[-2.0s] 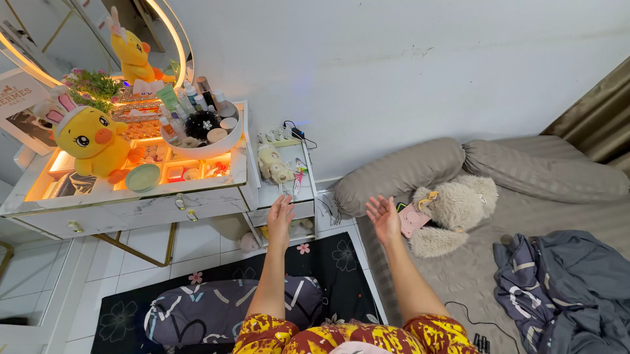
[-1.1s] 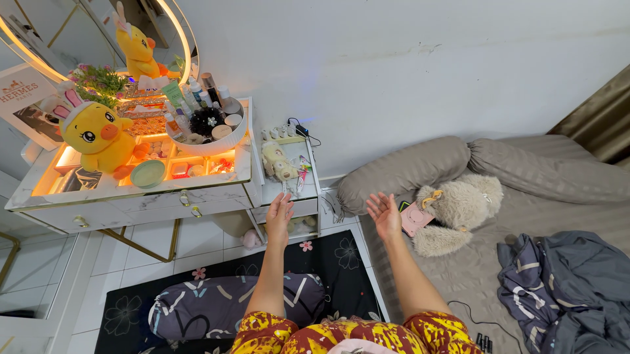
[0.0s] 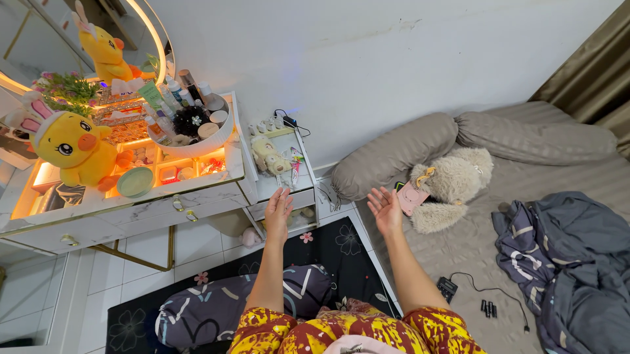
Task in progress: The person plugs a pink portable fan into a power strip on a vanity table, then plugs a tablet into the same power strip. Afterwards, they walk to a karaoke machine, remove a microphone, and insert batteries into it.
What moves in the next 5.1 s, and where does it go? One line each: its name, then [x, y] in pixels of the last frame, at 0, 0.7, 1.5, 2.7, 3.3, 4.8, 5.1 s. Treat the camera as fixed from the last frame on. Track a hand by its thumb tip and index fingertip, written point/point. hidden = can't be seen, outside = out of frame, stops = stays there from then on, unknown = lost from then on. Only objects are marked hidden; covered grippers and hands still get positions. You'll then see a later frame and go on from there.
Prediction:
pink-cased tablet: [411, 198] [411, 198] [411, 198] [412, 186] [406, 160] [288, 147] [289, 142]
left hand: [282, 196]/[281, 188] [318, 178]/[318, 175] [382, 177]/[380, 179] [401, 180]/[397, 180] [382, 158]/[378, 165] [288, 148]/[283, 151] [288, 144]/[285, 146]
right hand: [395, 191]/[380, 188] [425, 188]/[411, 185] [436, 188]/[427, 192] [417, 189]/[414, 190] [419, 165]/[414, 167] [294, 129]/[295, 125] [288, 128]/[285, 116]

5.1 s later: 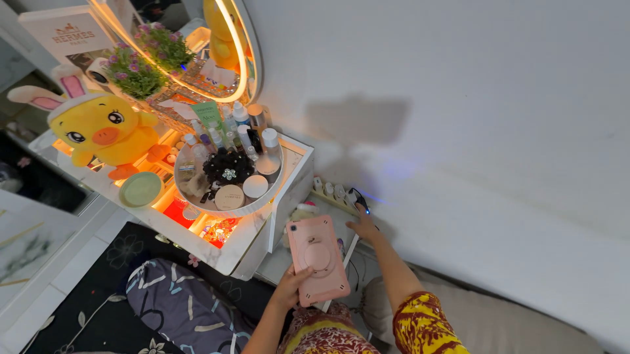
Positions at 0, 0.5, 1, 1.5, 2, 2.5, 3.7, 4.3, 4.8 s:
pink-cased tablet: [318, 259] [322, 259] [329, 257] [354, 241] [359, 227] [359, 231] [357, 215] [349, 219] [344, 221]
white charging cable: hidden [349, 206] [361, 243] [368, 254] [376, 267] [390, 260] [419, 268] [426, 254] [438, 260]
left hand: [311, 267]/[312, 256] [317, 267]/[315, 255] [324, 267]/[323, 258] [346, 248]/[349, 241] [353, 234]/[356, 227] [352, 241]/[358, 232] [351, 221]/[356, 212] [343, 224]/[346, 216] [337, 226]/[338, 216]
right hand: [344, 223]/[356, 200] [347, 231]/[353, 213] [362, 245]/[359, 246] [374, 242]/[367, 233] [379, 283]/[377, 284] [401, 263]/[396, 260] [441, 295]/[434, 289] [492, 280]/[495, 279] [555, 302]/[547, 291]

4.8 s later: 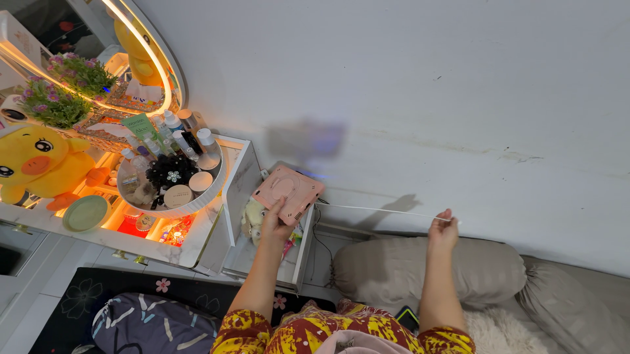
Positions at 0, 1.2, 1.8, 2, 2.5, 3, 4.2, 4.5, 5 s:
pink-cased tablet: [288, 194] [291, 194] [287, 197] [288, 197] [290, 199] [291, 201] [276, 194] [251, 209] [176, 269]
white charging cable: [376, 209] [336, 247] [330, 238] [328, 254] [335, 236] [329, 248] [203, 273] stops
left hand: [282, 198]/[283, 191] [277, 196]/[278, 192] [274, 198]/[275, 193] [275, 198]/[277, 192] [279, 200]/[280, 193] [283, 201]/[284, 195] [280, 203]/[275, 192] [258, 220]/[253, 207] [181, 272]/[179, 261]
right hand: [460, 214]/[454, 208] [321, 207]/[315, 212] [310, 210]/[311, 208] [311, 209]/[313, 210] [314, 211]/[324, 218] [318, 211]/[327, 218] [332, 192]/[332, 189] [294, 193]/[292, 198] [216, 238]/[217, 241]

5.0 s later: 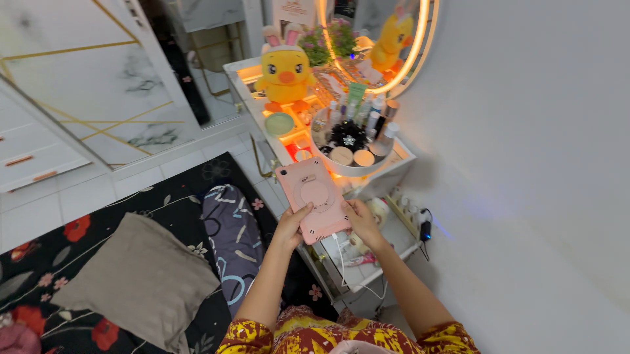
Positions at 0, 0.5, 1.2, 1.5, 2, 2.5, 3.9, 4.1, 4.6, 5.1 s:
pink-cased tablet: [314, 200] [283, 180] [287, 152] [289, 149] [291, 148] [291, 149] [283, 143] stops
left hand: [310, 204]/[310, 197] [269, 172]/[276, 173] [276, 146]/[280, 150] [278, 143]/[276, 145] [277, 145]/[275, 144] [278, 152]/[279, 149] [415, 306]/[422, 292] outside outside outside
right hand: [345, 204]/[340, 206] [306, 185]/[303, 193] [308, 163]/[303, 164] [306, 166]/[309, 165] [309, 168]/[315, 168] [307, 171]/[316, 170] outside outside outside outside

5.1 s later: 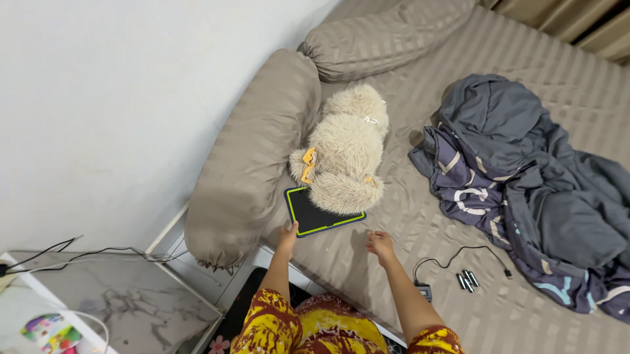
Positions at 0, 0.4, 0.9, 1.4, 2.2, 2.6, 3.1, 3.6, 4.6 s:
tablet in blue and green case: [319, 212] [321, 213] [325, 211] [257, 223] outside hidden outside outside outside
black charging cable: [118, 251] [118, 251] [118, 251] [118, 251] hidden hidden hidden hidden [98, 262]
left hand: [299, 217]/[283, 223] [307, 215]/[304, 220] [320, 216]/[319, 215] [248, 236]/[239, 234] outside outside outside outside outside
right hand: [367, 229]/[373, 229] [360, 231]/[362, 234] [362, 224]/[361, 229] [318, 191]/[338, 191] [4, 335]/[15, 339] outside outside outside outside

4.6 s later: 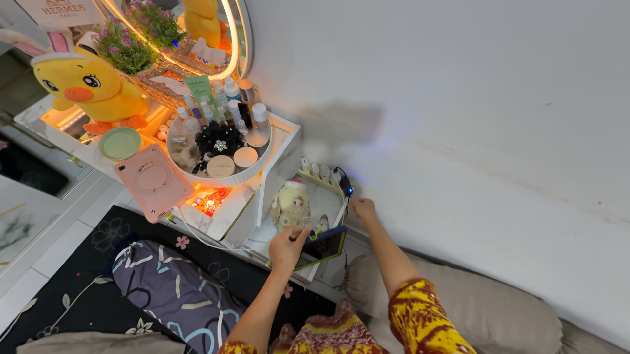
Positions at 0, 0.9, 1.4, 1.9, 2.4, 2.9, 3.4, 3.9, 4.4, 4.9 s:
black charging cable: [346, 218] [347, 212] [362, 237] [391, 237] [336, 206] [320, 205] [351, 246] [380, 240] [395, 244] [461, 220]
left hand: [309, 231]/[302, 234] [310, 230]/[302, 233] [315, 228]/[307, 229] [317, 225]/[308, 227] [319, 226]/[308, 221] [319, 225]/[316, 222] [314, 222]/[309, 219] [319, 225]/[315, 224] [312, 222]/[306, 221] [323, 226]/[319, 225]
right hand: [348, 198]/[351, 203] [342, 196]/[345, 204] [364, 249]/[364, 249] [393, 245]/[394, 251] [346, 219]/[346, 216] [318, 223]/[318, 219] [361, 259]/[369, 260] [441, 266]/[442, 257] [507, 292]/[509, 291] [587, 246]/[585, 236]

